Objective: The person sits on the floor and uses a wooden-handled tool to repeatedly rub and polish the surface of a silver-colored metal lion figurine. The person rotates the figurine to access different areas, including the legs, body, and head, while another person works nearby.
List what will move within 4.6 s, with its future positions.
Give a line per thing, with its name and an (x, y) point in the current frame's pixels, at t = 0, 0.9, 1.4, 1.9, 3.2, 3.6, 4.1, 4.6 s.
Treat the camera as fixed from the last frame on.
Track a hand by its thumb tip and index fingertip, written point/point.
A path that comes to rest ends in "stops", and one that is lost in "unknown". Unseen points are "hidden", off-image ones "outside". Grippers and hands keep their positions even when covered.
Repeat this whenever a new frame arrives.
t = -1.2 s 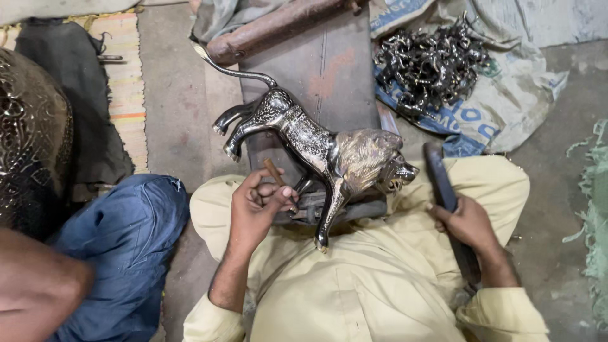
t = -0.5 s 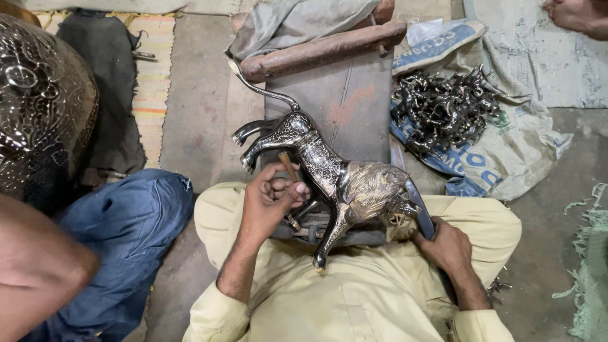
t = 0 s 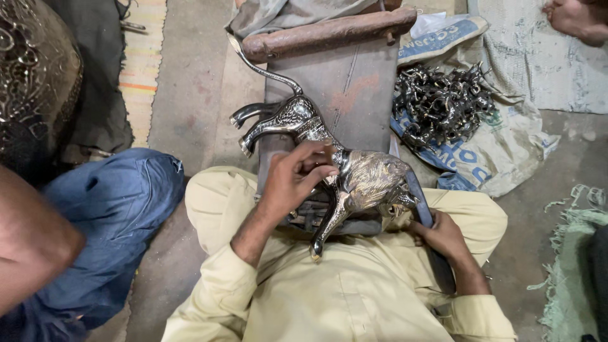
silver metal lion figurine: (328, 152) (328, 152) (328, 152) (328, 152) (327, 160) (332, 169) (331, 179) (336, 183)
small brown chisel tool: (327, 160) (347, 158) (345, 161) (351, 166) (224, 147) (241, 132) (262, 123) (242, 135)
dark wooden mallet stick: (428, 228) (452, 152) (461, 164) (455, 170) (397, 284) stops
left hand: (333, 169)/(329, 145) (346, 170)/(348, 146) (344, 173)/(349, 152) (336, 175)/(352, 154) (239, 145)/(234, 142) (257, 129)/(254, 127) (279, 121)/(275, 115) (264, 134)/(255, 121)
right hand: (407, 223)/(410, 217) (452, 159)/(443, 127) (455, 173)/(450, 138) (456, 176)/(458, 141) (384, 200)/(394, 168) (378, 236)/(401, 207) (353, 265)/(375, 236) (355, 278)/(380, 222)

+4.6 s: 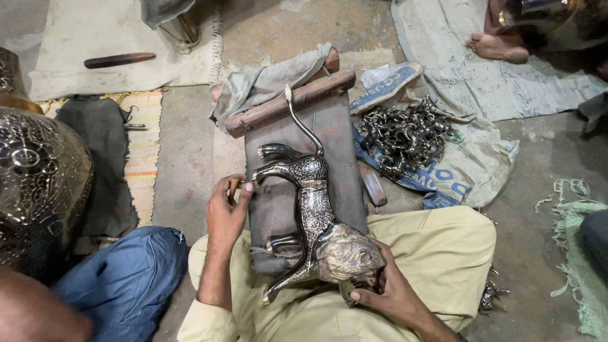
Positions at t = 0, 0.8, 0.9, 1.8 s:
small brown chisel tool: (233, 190) (277, 145) (281, 143) (333, 155)
left hand: (250, 185)/(242, 178) (288, 147)/(279, 156) (295, 145)/(284, 150) (340, 159)/(342, 143)
right hand: (353, 293)/(368, 239) (339, 321)/(328, 273) (340, 321)/(326, 272) (312, 312)/(300, 294)

